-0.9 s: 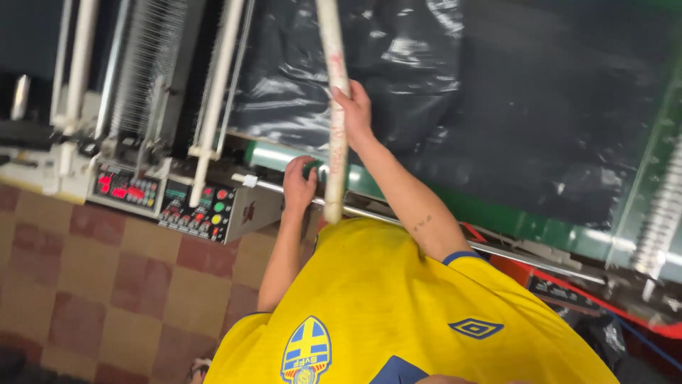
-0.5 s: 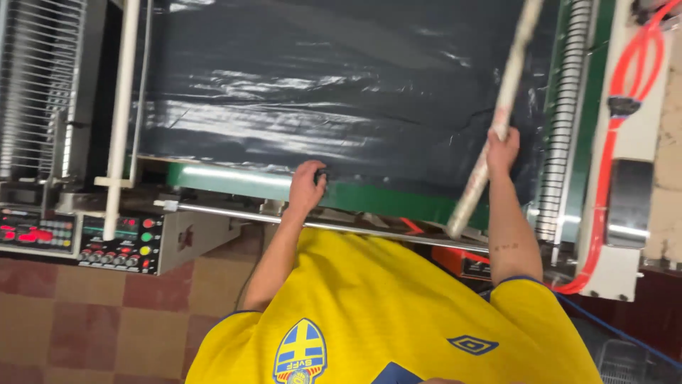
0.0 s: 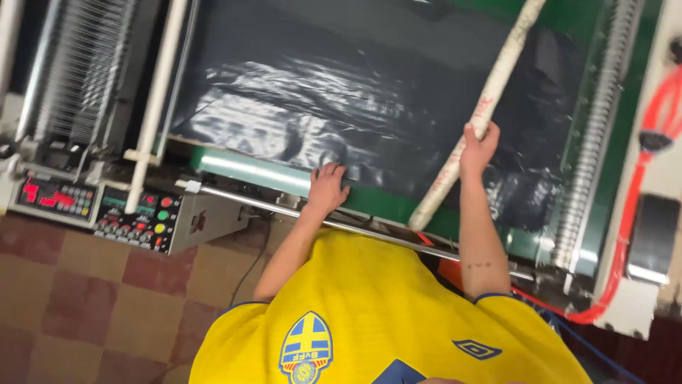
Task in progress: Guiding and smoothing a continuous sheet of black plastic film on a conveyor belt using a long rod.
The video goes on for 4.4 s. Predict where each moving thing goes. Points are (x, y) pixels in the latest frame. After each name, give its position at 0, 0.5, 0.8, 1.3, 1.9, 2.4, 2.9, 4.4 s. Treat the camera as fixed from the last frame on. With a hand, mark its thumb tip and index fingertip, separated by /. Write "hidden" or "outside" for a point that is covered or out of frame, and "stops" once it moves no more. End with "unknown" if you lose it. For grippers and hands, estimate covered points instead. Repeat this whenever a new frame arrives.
long white rod with red writing: (481, 115) (268, 115) (300, 113) (492, 138) (433, 119) (342, 103) (262, 114) (401, 134)
black plastic film sheet: (373, 101) (380, 112) (380, 112) (378, 104) (472, 121) (508, 134) hidden hidden
black plastic film sheet: hidden hidden hidden hidden hidden hidden (268, 63) (362, 104)
left hand: (348, 187)/(345, 169) (272, 186)/(267, 172) (281, 183)/(275, 170) (341, 194)/(340, 182) (307, 186)/(305, 176) (254, 180)/(252, 170) (283, 169)/(282, 173) (359, 209)/(370, 191)
right hand: (468, 123)/(484, 119) (257, 97)/(266, 81) (294, 106)/(304, 87) (480, 139)/(494, 138) (418, 136)/(434, 133) (335, 101)/(344, 90) (253, 91)/(255, 78) (395, 152)/(417, 132)

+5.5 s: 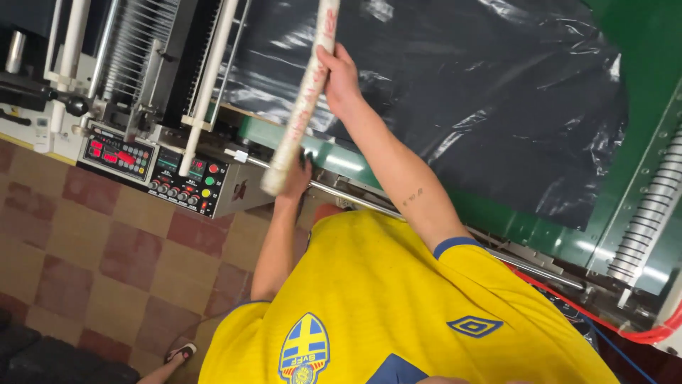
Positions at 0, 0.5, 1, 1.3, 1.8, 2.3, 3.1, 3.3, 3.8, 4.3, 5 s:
long white rod with red writing: (310, 91) (569, 151) (500, 129) (367, 104) (368, 106) (602, 158) (300, 102) (296, 99) (565, 149) (514, 123) (325, 108)
black plastic film sheet: (426, 96) (397, 93) (412, 96) (414, 115) (424, 104) (401, 103) (425, 100) (425, 100) (398, 98) (413, 94) (430, 110)
left hand: (309, 161)/(304, 149) (363, 183)/(364, 170) (393, 197)/(406, 175) (337, 179)/(340, 160) (312, 179)/(312, 169) (401, 188)/(407, 165) (300, 159)/(299, 155) (294, 163)/(294, 153) (383, 190)/(388, 179) (400, 198)/(413, 174) (301, 187)/(299, 175)
right hand: (322, 52)/(325, 48) (554, 151)/(569, 148) (496, 121)/(513, 112) (372, 82)/(374, 73) (374, 92)/(377, 88) (583, 170)/(601, 169) (309, 72)/(310, 60) (301, 77)/(303, 68) (549, 163)/(560, 158) (504, 127)/(519, 118) (328, 81)/(331, 76)

